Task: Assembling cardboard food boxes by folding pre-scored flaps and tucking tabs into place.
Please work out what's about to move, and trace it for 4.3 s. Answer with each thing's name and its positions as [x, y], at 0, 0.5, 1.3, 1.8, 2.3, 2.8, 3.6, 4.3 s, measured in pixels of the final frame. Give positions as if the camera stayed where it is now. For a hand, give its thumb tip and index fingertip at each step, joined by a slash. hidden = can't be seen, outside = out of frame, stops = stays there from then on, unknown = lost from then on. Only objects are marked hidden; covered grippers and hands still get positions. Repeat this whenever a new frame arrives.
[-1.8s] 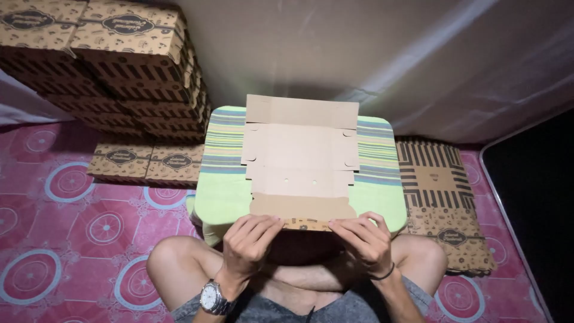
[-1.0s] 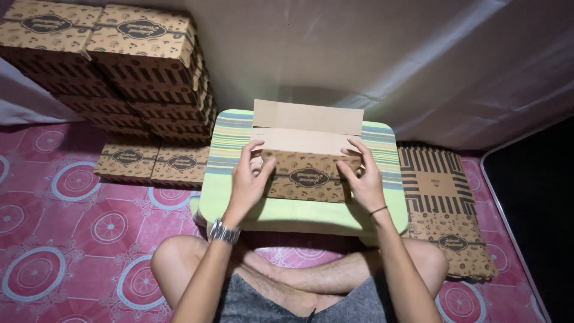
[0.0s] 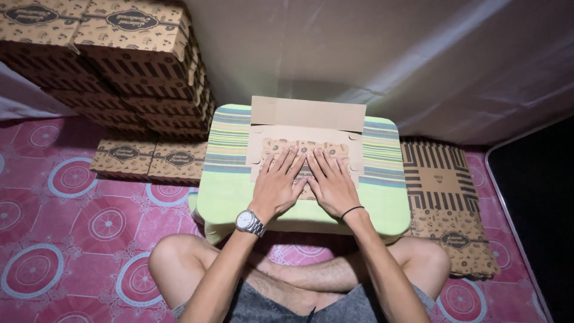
left hand: [306, 179]/[305, 156] [306, 198]/[303, 166] [310, 184]/[311, 187] [291, 180]/[293, 183] [281, 185]/[284, 185] [306, 185]/[303, 191] [283, 182]/[288, 178] [277, 215]/[275, 176]
right hand: [309, 180]/[308, 157] [308, 179]/[306, 165] [332, 186]/[322, 184] [346, 186]/[333, 184] [352, 188]/[340, 185] [333, 188]/[322, 184] [342, 189]/[334, 184] [328, 215]/[346, 172]

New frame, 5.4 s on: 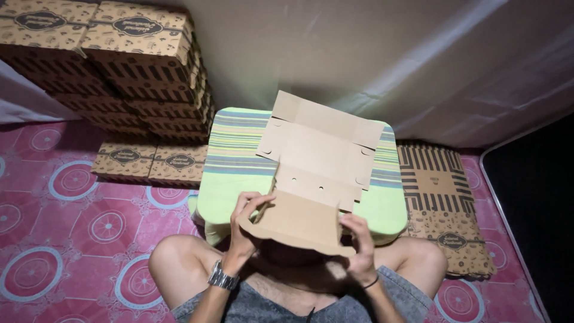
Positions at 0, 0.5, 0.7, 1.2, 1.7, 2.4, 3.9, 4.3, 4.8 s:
left hand: [275, 216]/[274, 197] [269, 216]/[264, 198] [279, 199]/[277, 185] [273, 191]/[267, 175] [292, 195]/[289, 180] [284, 181]/[288, 175] [288, 184]/[291, 180] [282, 183]/[288, 181] [265, 215]/[269, 209]
right hand: [323, 255]/[340, 220] [346, 240]/[347, 225] [343, 243]/[344, 226] [344, 243]/[344, 227] [342, 245]/[343, 229] [346, 238]/[340, 228] [342, 201]/[337, 190] [337, 199]/[332, 190] [350, 232]/[349, 218]

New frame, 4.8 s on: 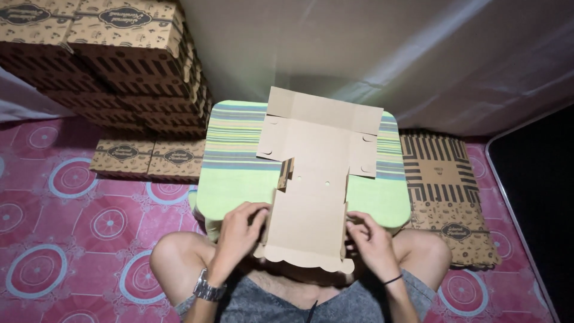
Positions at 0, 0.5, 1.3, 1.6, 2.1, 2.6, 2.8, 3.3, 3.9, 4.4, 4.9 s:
brown printed cardboard food box blank: [314, 178] [316, 184] [312, 189] [311, 189] [313, 186] [314, 189] stops
left hand: [263, 213]/[267, 206] [280, 218]/[273, 198] [277, 211]/[278, 206] [275, 230]/[278, 217] [277, 250]/[277, 233] [283, 256]/[282, 248] [284, 259]/[281, 223] [284, 214]/[281, 229] [279, 210]/[284, 222] [270, 274]/[274, 246] [285, 274]/[280, 249]
right hand: [350, 227]/[349, 213] [345, 233]/[344, 226] [354, 221]/[343, 225] [345, 245]/[342, 241] [347, 253]/[345, 252] [348, 262]/[345, 250] [350, 263]/[341, 232] [350, 219]/[354, 233] [351, 214]/[341, 218] [361, 279]/[352, 234] [341, 273]/[343, 269]

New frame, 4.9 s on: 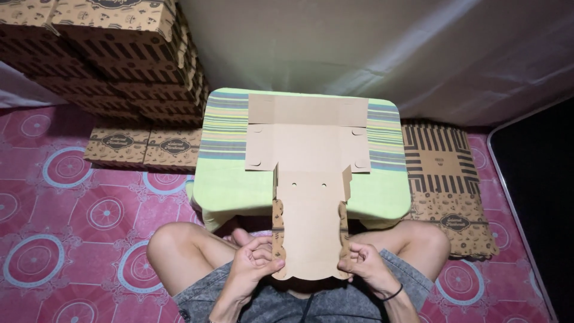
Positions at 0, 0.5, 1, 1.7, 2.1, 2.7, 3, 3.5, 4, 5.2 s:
left hand: [281, 265]/[276, 240] [282, 261]/[271, 235] [281, 268]/[271, 235] [258, 154]/[240, 137] [296, 144]/[289, 128] [292, 140]/[293, 125] [292, 125]/[293, 120] [283, 107]/[277, 106] [283, 101]/[283, 103] [269, 93]/[272, 96]
right hand: [338, 264]/[340, 260] [339, 264]/[340, 266] [342, 264]/[337, 258] [362, 162]/[376, 149] [344, 143]/[333, 136] [331, 152]/[326, 135] [339, 122]/[340, 116] [334, 112]/[336, 111] [335, 104]/[337, 103] [335, 104]/[334, 106]

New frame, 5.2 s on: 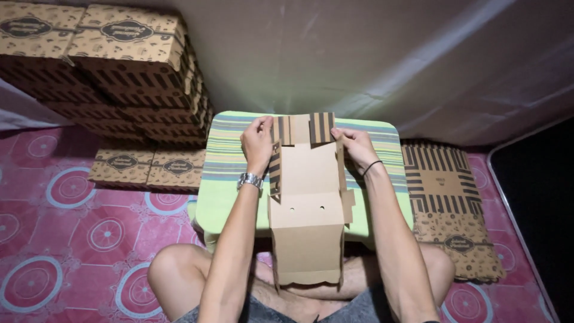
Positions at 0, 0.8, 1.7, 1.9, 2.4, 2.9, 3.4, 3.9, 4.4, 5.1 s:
brown printed cardboard food box blank: [308, 204] [307, 202] [306, 193] [307, 189] [309, 178] [304, 185] [290, 186] [307, 199] [303, 194] [303, 185]
left hand: [270, 118]/[273, 120] [285, 139]/[281, 141] [281, 154]/[279, 149] [282, 166]/[278, 165] [277, 162]/[279, 155] [275, 180]/[273, 164] [274, 200]/[257, 185] [227, 199]/[198, 189] [253, 231]/[244, 202] [286, 258]/[269, 228]
right hand: [333, 128]/[332, 129] [338, 134]/[336, 137] [337, 155]/[337, 157] [342, 158]/[341, 154] [349, 158]/[344, 153] [335, 183]/[333, 177] [345, 208]/[340, 183] [370, 192]/[360, 185] [333, 122]/[315, 101] [338, 265]/[352, 236]

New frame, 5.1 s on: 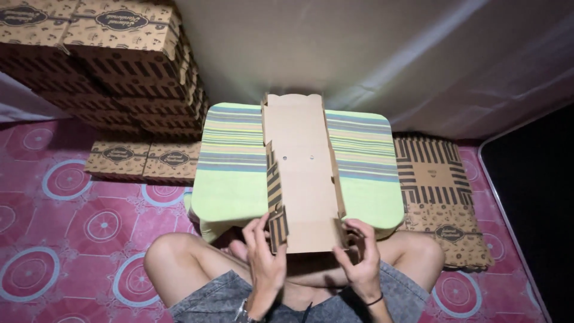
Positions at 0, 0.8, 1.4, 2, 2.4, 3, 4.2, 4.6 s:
brown printed cardboard food box blank: [301, 170] [303, 159] [303, 156] stops
left hand: [283, 242]/[267, 213] [276, 188]/[266, 176] [274, 196]/[269, 179] [262, 203]/[248, 190] [267, 206]/[251, 194] [270, 208]/[252, 196] [266, 205]/[256, 197] [269, 206]/[260, 201]
right hand: [335, 248]/[348, 221] [345, 194]/[351, 181] [311, 212]/[308, 209] [277, 206]/[271, 193] [276, 208]/[271, 204] [273, 211]/[273, 206] stops

